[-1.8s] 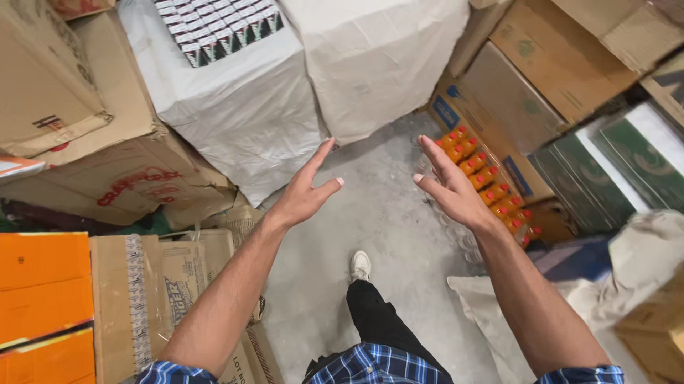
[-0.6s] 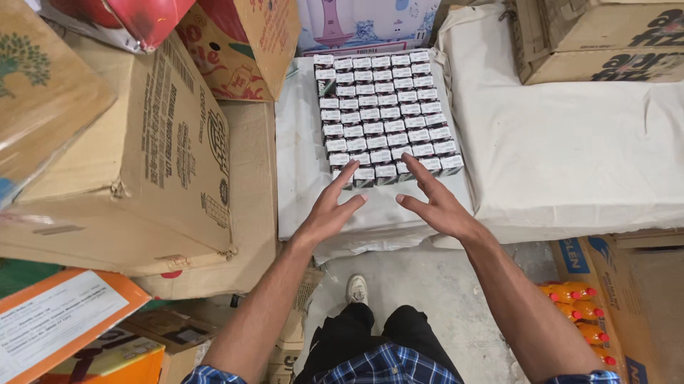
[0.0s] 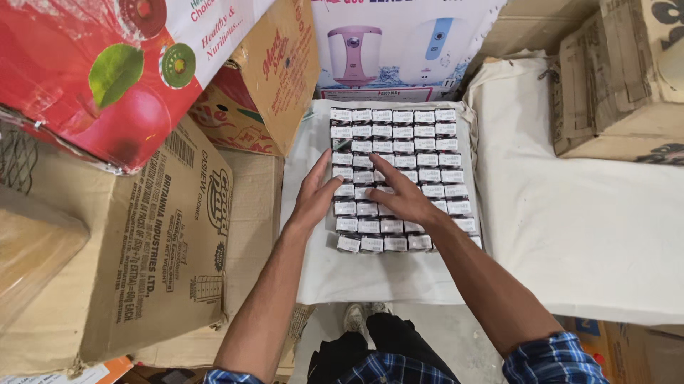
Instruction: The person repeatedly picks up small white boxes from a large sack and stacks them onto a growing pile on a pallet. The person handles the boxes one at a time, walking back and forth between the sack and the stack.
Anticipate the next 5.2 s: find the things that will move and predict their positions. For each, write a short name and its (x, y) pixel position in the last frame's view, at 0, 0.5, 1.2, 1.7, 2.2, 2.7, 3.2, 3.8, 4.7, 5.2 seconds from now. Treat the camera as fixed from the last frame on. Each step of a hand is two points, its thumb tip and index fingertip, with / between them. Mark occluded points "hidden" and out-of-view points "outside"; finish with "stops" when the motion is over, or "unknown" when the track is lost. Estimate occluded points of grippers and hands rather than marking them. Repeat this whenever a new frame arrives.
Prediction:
small black drink carton with white top: (341, 135) (343, 138) (371, 177) (421, 278) outside outside outside hidden hidden hidden
left hand: (344, 178)/(332, 148) (343, 157)/(334, 136) (366, 206)/(353, 170) (399, 303)/(406, 260) outside outside outside unknown
right hand: (366, 192)/(371, 152) (352, 158)/(355, 130) (379, 190)/(387, 161) (423, 291)/(442, 260) outside outside outside unknown

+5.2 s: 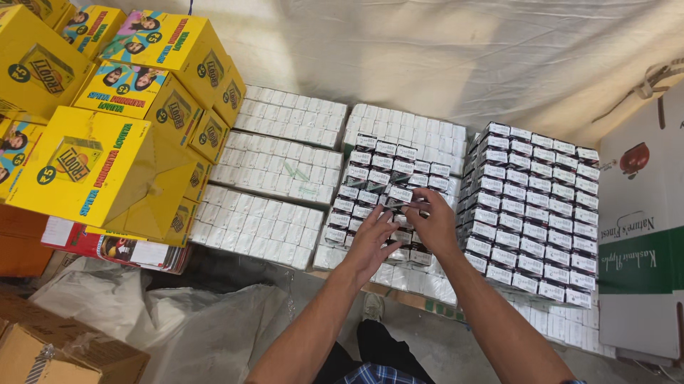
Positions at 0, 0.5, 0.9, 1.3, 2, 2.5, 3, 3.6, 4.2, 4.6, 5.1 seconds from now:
small black drink carton with white top: (399, 197) (399, 183) (399, 183) (392, 184) stops
left hand: (394, 226)/(379, 206) (398, 209)/(389, 190) (378, 205)/(386, 188) (349, 195)/(360, 164) (359, 210)/(339, 178) (374, 203)/(350, 183) (366, 187)/(337, 162) (371, 178)/(350, 149) (333, 164)/(323, 134) (292, 218)/(268, 181) outside/(113, 357)
right hand: (406, 209)/(414, 192) (404, 196)/(412, 180) (412, 196)/(417, 179) (389, 186)/(404, 154) (361, 139)/(359, 126) (362, 147)/(361, 140) (377, 141)/(382, 138) (379, 148)/(382, 144) (359, 141)/(362, 115) (308, 197)/(297, 159) (172, 339)/(143, 299)

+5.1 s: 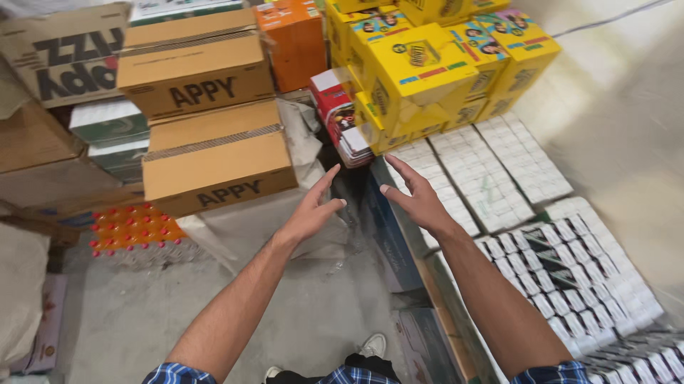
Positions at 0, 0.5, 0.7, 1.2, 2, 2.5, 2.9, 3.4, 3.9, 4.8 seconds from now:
left hand: (344, 202)/(339, 164) (95, 284)/(81, 242) outside outside outside outside outside outside outside outside
right hand: (381, 188)/(386, 154) (156, 236)/(150, 197) (52, 273)/(43, 230) outside outside outside outside outside outside outside

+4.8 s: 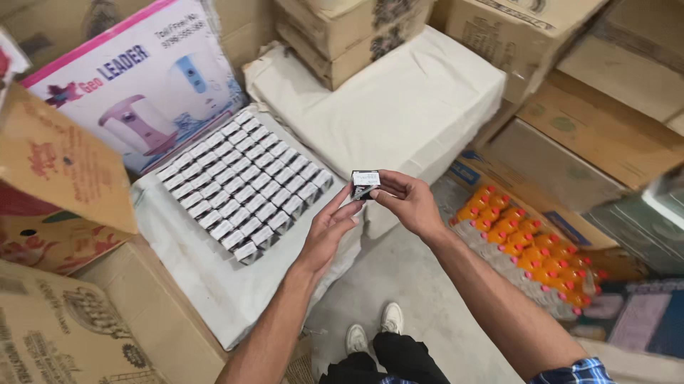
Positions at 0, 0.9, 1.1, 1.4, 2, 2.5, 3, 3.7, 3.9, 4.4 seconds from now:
small black drink carton with white top: (366, 185) outside outside outside hidden hidden hidden hidden hidden hidden
left hand: (357, 220)/(349, 182) outside outside outside outside unknown
right hand: (370, 196)/(371, 170) outside outside outside outside unknown

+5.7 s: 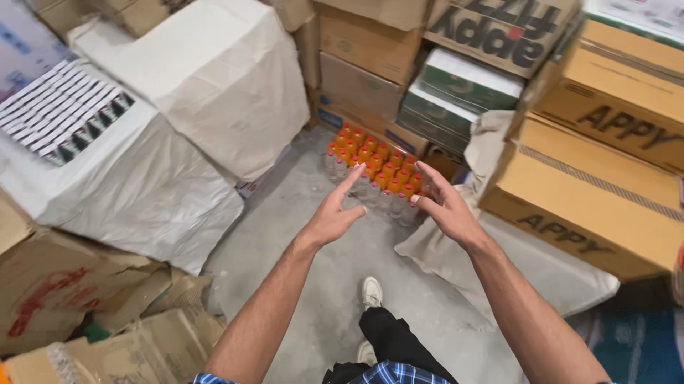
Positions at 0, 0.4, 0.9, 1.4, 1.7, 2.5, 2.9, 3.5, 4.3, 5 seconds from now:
small black drink carton with white top: (122, 101) (122, 101) (122, 101) (122, 101) (122, 101) (127, 103) (113, 71) (169, 83) (397, 183) outside
left hand: (362, 214)/(365, 165) (239, 169)/(224, 133) (175, 142)/(151, 120) (140, 127)/(126, 110) (123, 114)/(110, 103) (130, 108)/(114, 107) (127, 88)/(115, 85) (167, 106)/(174, 93) (377, 197)/(398, 178) outside
right hand: (414, 202)/(417, 163) (281, 145)/(271, 111) (202, 117)/(188, 92) (151, 107)/(146, 90) (129, 99)/(127, 83) (141, 105)/(130, 97) (121, 72)/(114, 59) (185, 95)/(183, 70) (402, 203)/(428, 181) outside

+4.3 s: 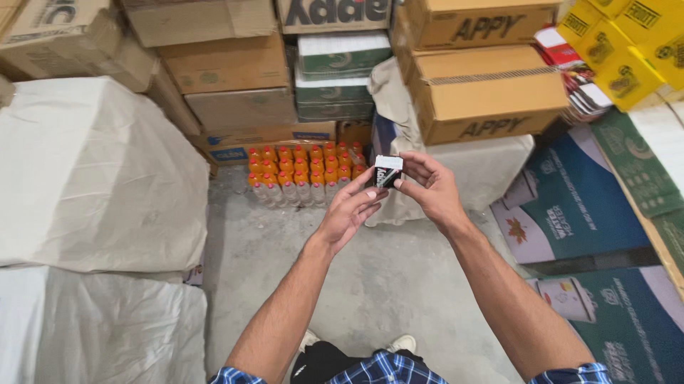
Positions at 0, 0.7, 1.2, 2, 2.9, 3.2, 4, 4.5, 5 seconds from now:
small black drink carton with white top: (387, 172) outside outside outside outside outside outside hidden hidden
left hand: (376, 195)/(374, 167) (682, 233)/(683, 210) outside outside outside outside outside (574, 164)/(554, 122) (388, 213)/(353, 180)
right hand: (394, 185)/(402, 153) outside outside outside outside outside outside (612, 141)/(604, 106) (418, 171)/(392, 137)

